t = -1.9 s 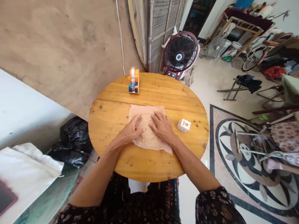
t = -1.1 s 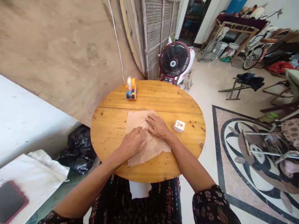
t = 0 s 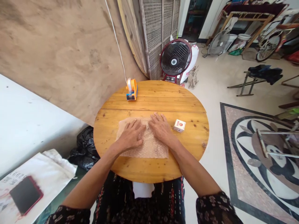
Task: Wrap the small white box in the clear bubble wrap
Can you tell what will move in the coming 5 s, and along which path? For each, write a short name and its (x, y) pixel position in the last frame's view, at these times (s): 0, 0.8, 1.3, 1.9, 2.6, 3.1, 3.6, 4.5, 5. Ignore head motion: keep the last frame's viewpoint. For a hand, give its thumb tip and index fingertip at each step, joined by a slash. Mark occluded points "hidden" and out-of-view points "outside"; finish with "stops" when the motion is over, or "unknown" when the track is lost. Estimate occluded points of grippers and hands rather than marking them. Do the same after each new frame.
clear bubble wrap sheet: (143, 138) (140, 135) (137, 134) (136, 131) (135, 135) (136, 138) (137, 138) (136, 138) (135, 137)
left hand: (140, 140)/(145, 127) (136, 135)/(144, 124) (138, 131)/(141, 125) (138, 128)/(142, 127) (135, 134)/(145, 127) (146, 146)/(147, 131) (147, 149)/(149, 130) (142, 146)/(145, 127) (143, 147)/(145, 127)
right hand: (153, 125)/(150, 124) (154, 126)/(151, 123) (149, 129)/(153, 125) (147, 132)/(149, 130) (153, 128)/(154, 130) (152, 125)/(152, 122) (154, 124)/(155, 121) (153, 122)/(156, 117) (156, 124)/(157, 117)

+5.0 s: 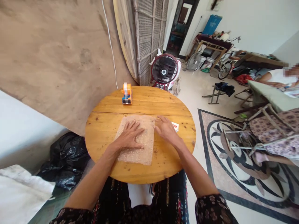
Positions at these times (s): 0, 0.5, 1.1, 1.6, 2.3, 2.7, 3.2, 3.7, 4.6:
small white box: (175, 127) (173, 128) (126, 147) (144, 136) (145, 135) (140, 136) (137, 136) stops
left hand: (144, 149)/(144, 130) (144, 149)/(145, 130) (142, 138)/(144, 129) (136, 138)/(140, 124) (132, 143)/(135, 133) (134, 147)/(133, 130) stops
right hand: (156, 126)/(155, 120) (172, 131)/(173, 123) (125, 155)/(124, 144) (143, 140)/(143, 134) (143, 140)/(142, 130) (139, 142)/(137, 131) (139, 142)/(137, 131) (137, 142)/(137, 130) (137, 143)/(137, 131)

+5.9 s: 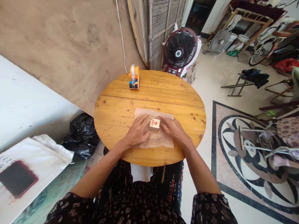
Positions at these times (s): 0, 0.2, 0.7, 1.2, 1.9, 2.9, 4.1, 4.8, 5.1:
clear bubble wrap sheet: (154, 129) (154, 129) (153, 130) (155, 127) (156, 120) (157, 121) (152, 120) stops
left hand: (148, 132)/(152, 118) (149, 134)/(154, 121) (146, 144)/(152, 133) (145, 136)/(149, 134) (154, 121)/(153, 120) (153, 120)/(154, 119) (141, 121)/(134, 113) (145, 121)/(142, 123) (148, 120)/(147, 121)
right hand: (164, 125)/(159, 117) (164, 128)/(160, 117) (159, 152)/(155, 127) (162, 130)/(164, 111) (165, 120)/(168, 125) (166, 124)/(162, 119) (156, 128)/(155, 124) (156, 128)/(156, 125) (156, 128)/(156, 126)

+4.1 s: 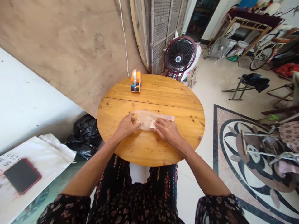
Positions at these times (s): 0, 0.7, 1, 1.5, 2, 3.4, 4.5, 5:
clear bubble wrap sheet: (152, 121) (154, 122) (154, 122) (153, 121) (154, 121) (157, 118) (161, 123) (163, 123)
left hand: (141, 123)/(135, 115) (146, 123)/(143, 124) (148, 122)/(147, 122) (150, 120)/(149, 122) (152, 120)/(151, 121) (155, 126)/(158, 124) (156, 128)/(156, 128) (157, 128)/(156, 129)
right hand: (156, 129)/(155, 125) (156, 130)/(155, 127) (156, 130)/(156, 127) (156, 130)/(156, 128) (155, 130)/(156, 128) (157, 131)/(157, 120) (172, 126)/(173, 123) (171, 126)/(172, 128)

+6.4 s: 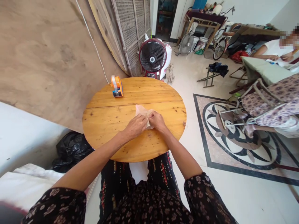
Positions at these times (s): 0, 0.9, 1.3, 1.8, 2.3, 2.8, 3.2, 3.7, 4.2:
right hand: (151, 119)/(150, 118) (147, 117)/(146, 111) (147, 122)/(145, 114) (149, 126)/(146, 116) (147, 125)/(144, 115) (150, 125)/(144, 113) (150, 120)/(145, 112) (145, 105)/(144, 98) (140, 103)/(142, 106)

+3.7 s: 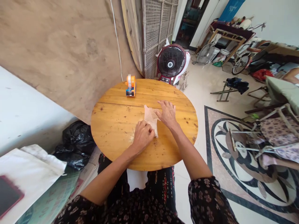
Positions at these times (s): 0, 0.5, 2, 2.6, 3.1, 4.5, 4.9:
left hand: (151, 129)/(151, 134) (151, 130)/(151, 132) (152, 125)/(149, 125) stops
right hand: (156, 111)/(157, 103) (151, 108)/(153, 111) (157, 106)/(157, 107) (161, 111)/(162, 115) (155, 111)/(157, 114) (153, 117)/(152, 117) (154, 113)/(154, 110)

